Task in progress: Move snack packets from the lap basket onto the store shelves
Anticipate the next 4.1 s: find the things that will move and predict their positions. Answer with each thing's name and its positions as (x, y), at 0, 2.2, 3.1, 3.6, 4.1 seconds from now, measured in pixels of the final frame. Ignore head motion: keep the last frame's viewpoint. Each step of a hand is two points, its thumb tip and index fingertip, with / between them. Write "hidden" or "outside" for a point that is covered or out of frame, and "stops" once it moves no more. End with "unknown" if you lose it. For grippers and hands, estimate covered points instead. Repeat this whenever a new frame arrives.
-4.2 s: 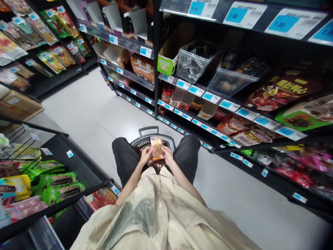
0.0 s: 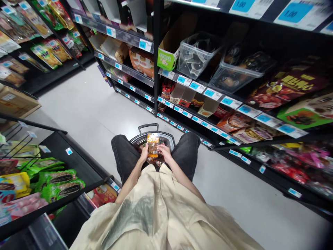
orange snack packet: (153, 146) (165, 147) (244, 123) (242, 123) (240, 121)
right hand: (157, 147)/(157, 146) (162, 151)/(164, 144) (238, 122)/(242, 122) (244, 124)/(247, 124) (236, 124)/(240, 125)

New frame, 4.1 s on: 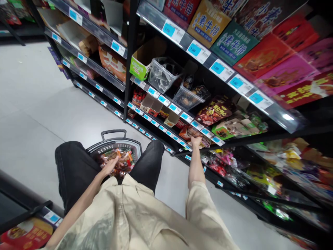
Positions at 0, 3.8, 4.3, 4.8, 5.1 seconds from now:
orange snack packet: hidden hidden (119, 155) (120, 148) (123, 149)
right hand: (190, 135)/(192, 136) (156, 150)/(152, 150) (155, 150)/(152, 150) (126, 159)/(127, 158) (128, 150)/(129, 150)

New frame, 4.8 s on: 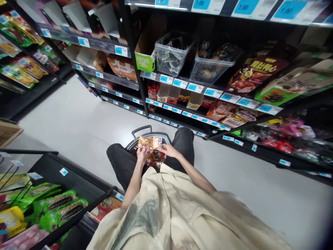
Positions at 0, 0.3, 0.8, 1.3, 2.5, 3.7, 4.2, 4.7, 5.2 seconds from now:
orange snack packet: (150, 142) (153, 142) (161, 147) (161, 148) (162, 147) (165, 144) (165, 145) (166, 142) (161, 145)
left hand: (145, 146)/(144, 148) (149, 149)/(148, 147) (158, 157)/(157, 156) (159, 159)/(157, 159) unknown
right hand: (158, 150)/(159, 149) (157, 143)/(158, 143) (165, 138)/(163, 140) (164, 138)/(162, 141) (168, 137)/(166, 140) (173, 135)/(169, 135) (173, 136)/(169, 135) (174, 135)/(169, 135) (166, 137)/(164, 139)

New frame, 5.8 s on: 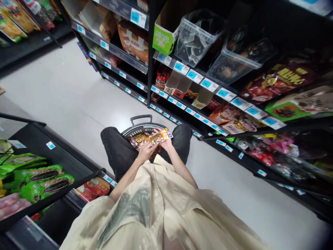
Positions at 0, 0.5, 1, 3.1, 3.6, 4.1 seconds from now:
orange snack packet: (160, 137) (155, 140) (159, 143) (232, 115) (224, 113) (220, 116)
left hand: (155, 148)/(157, 146) (150, 142)/(152, 140) (152, 142)/(152, 139) (150, 142)/(150, 142) (149, 152)/(149, 152) (141, 143)/(139, 138)
right hand: (163, 130)/(158, 129) (161, 132)/(158, 131) (164, 142)/(163, 137) (228, 114)/(229, 117) (222, 120)/(221, 118) (221, 126)/(225, 121)

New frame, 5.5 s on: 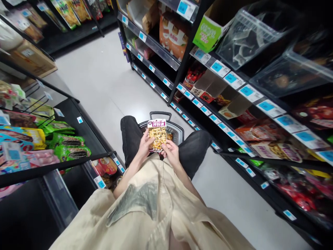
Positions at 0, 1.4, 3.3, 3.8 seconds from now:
purple and white noodle snack packet: (157, 135) (164, 141) (157, 142) (158, 143)
left hand: (155, 137)/(150, 126) (159, 142)/(157, 133) unknown
right hand: (162, 144)/(162, 141) (173, 148)/(174, 155) (153, 165)/(148, 164) (154, 166)/(148, 164)

